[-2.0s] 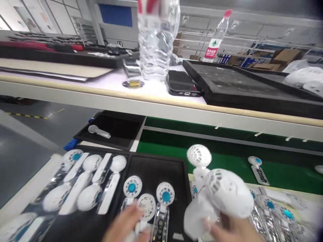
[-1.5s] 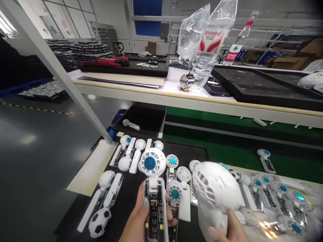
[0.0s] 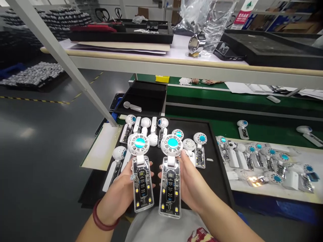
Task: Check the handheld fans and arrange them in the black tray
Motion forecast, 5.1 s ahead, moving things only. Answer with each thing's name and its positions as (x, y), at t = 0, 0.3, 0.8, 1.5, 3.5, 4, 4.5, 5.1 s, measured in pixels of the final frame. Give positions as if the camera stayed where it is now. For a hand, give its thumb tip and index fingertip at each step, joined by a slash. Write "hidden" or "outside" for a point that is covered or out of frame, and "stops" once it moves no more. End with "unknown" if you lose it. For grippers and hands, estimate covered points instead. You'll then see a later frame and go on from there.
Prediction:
white handheld fan with blue hub: (171, 176) (170, 175) (172, 171) (174, 173) hidden (146, 172) stops
white handheld fan with blue hub: (141, 172) (137, 170) (136, 167) (140, 171) hidden (133, 170) stops
white handheld fan with blue hub: hidden hidden hidden hidden (186, 170) hidden hidden (206, 150)
white handheld fan with blue hub: (243, 129) (243, 129) (243, 129) (243, 129) (243, 129) (232, 116) (229, 111) (255, 142)
left hand: (137, 172)/(144, 158) (137, 171)/(134, 155) (135, 167)/(137, 157) (136, 172)/(136, 162) unknown
right hand: (179, 150)/(164, 152) (179, 150)/(164, 157) (183, 147)/(166, 157) (185, 150)/(166, 160) (181, 150)/(177, 142) unknown

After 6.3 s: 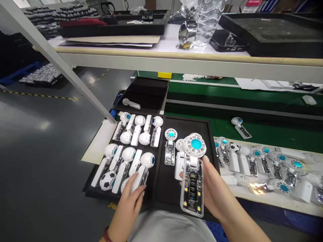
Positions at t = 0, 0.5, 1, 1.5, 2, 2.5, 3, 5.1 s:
white handheld fan with blue hub: (143, 172) (147, 166) (148, 164) stops
white handheld fan with blue hub: (193, 175) (198, 160) (187, 133) (169, 127) stops
white handheld fan with blue hub: (170, 147) (170, 147) (168, 142) (156, 161) (166, 164) (180, 175) (179, 182) hidden
white handheld fan with blue hub: (180, 159) (180, 159) (180, 159) (180, 159) (184, 154) (234, 195) (248, 186) hidden
left hand: (140, 194)/(147, 188) (162, 175)/(164, 166) (170, 152)/(160, 138) (151, 144)/(163, 152) (159, 147)/(171, 153) (172, 152)/(190, 161) (181, 166)/(189, 163) unknown
right hand: (203, 156)/(185, 160) (199, 157)/(193, 148) (184, 131)/(185, 131) (172, 136)/(179, 129) (182, 149)/(185, 134) (228, 153)/(203, 144) (242, 142)/(209, 132) (301, 143)/(274, 131)

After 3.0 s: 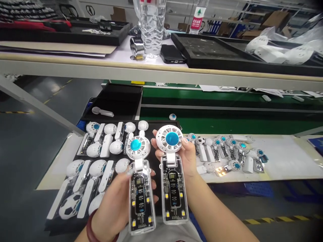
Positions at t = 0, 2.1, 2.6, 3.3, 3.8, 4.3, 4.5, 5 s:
white handheld fan with blue hub: (140, 185) hidden hidden hidden (144, 176) stops
white handheld fan with blue hub: (172, 173) hidden hidden hidden hidden (152, 176) stops
white handheld fan with blue hub: hidden hidden hidden (194, 183) (229, 161) (216, 148) (200, 150) (187, 149)
white handheld fan with blue hub: (174, 120) hidden hidden (160, 169) (208, 160) (176, 148) (156, 136) (153, 136)
right hand: (181, 138)/(159, 133) (232, 130)/(218, 124) unknown

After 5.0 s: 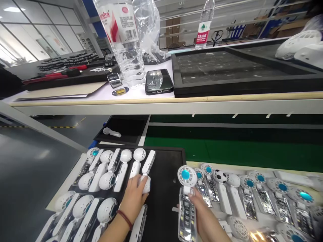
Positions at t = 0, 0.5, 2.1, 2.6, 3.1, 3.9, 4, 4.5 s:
white handheld fan with blue hub: (187, 203) (154, 169) stops
white handheld fan with blue hub: hidden hidden (214, 225) outside outside outside outside outside
left hand: (143, 188)/(148, 175) (143, 189)/(144, 173) (218, 216)/(212, 204) (190, 219)/(215, 236) (166, 207)/(191, 232) (153, 240)/outside (152, 238)/outside outside/(167, 240)
right hand: (190, 188)/(187, 183) (152, 165)/(156, 165) outside/(227, 232) unknown

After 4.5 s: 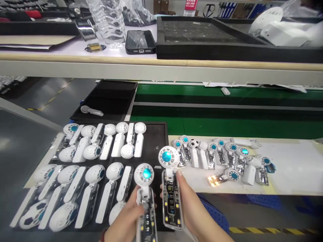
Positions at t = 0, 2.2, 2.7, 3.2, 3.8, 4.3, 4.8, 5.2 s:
white handheld fan with blue hub: (146, 202) (135, 179) stops
white handheld fan with blue hub: (171, 187) (163, 180) stops
soccer-ball patterned handheld fan: (195, 153) (202, 160) (169, 159) (162, 168) (152, 179) (155, 158) (152, 143) (148, 140)
white handheld fan with blue hub: (203, 154) (223, 151) (213, 155) (194, 162) (190, 177) (201, 160) (188, 144) (179, 146)
left hand: (147, 202)/(148, 185) (217, 155)/(203, 142) (169, 143)/(182, 141) (153, 147)/(175, 158) (148, 158)/(165, 168) (157, 145)/(166, 141) (158, 144)/(146, 130) (145, 148)/(149, 141)
right hand: (179, 169)/(166, 168) (207, 166)/(208, 155) unknown

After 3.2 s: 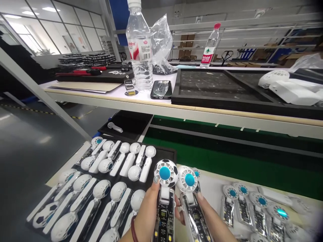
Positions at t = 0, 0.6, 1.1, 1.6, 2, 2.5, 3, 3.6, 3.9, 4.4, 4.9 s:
white handheld fan with blue hub: (135, 207) (135, 207) (135, 207) (135, 207) (135, 207) (135, 207) (135, 207) (136, 207) (137, 208) (134, 212) (131, 216)
white handheld fan with blue hub: (162, 214) (162, 214) (162, 214) (162, 214) (162, 214) (162, 214) (164, 207) (149, 218) (147, 221) (146, 229) hidden
soccer-ball patterned handheld fan: (165, 200) (154, 211) (162, 188) (160, 168) (157, 164) (156, 170) (157, 166) stops
white handheld fan with blue hub: (194, 204) (186, 218) (195, 201) (191, 184) (183, 183) (169, 169) stops
white handheld fan with blue hub: (196, 174) (196, 174) (196, 174) (196, 174) (196, 174) (196, 174) (197, 178) (197, 181) (197, 182) (199, 180) (181, 221)
left hand: (158, 176)/(177, 193) (152, 184)/(166, 202) (162, 174)/(171, 173) (165, 172)/(156, 154) (152, 173)/(157, 166) (169, 148)/(166, 146) (170, 216)/(171, 199) (154, 222)/(158, 207) (145, 216)/(152, 197) (142, 222)/(149, 201) (172, 195)/(169, 176)
right hand: (197, 191)/(179, 194) (196, 183)/(170, 190) (208, 167)/(183, 166) (201, 163)/(185, 164) (186, 167)/(182, 162) (167, 164)/(175, 157) (190, 179)/(194, 173) (189, 193)/(196, 188) (184, 195)/(190, 193) (195, 187)/(198, 186) outside/(189, 206)

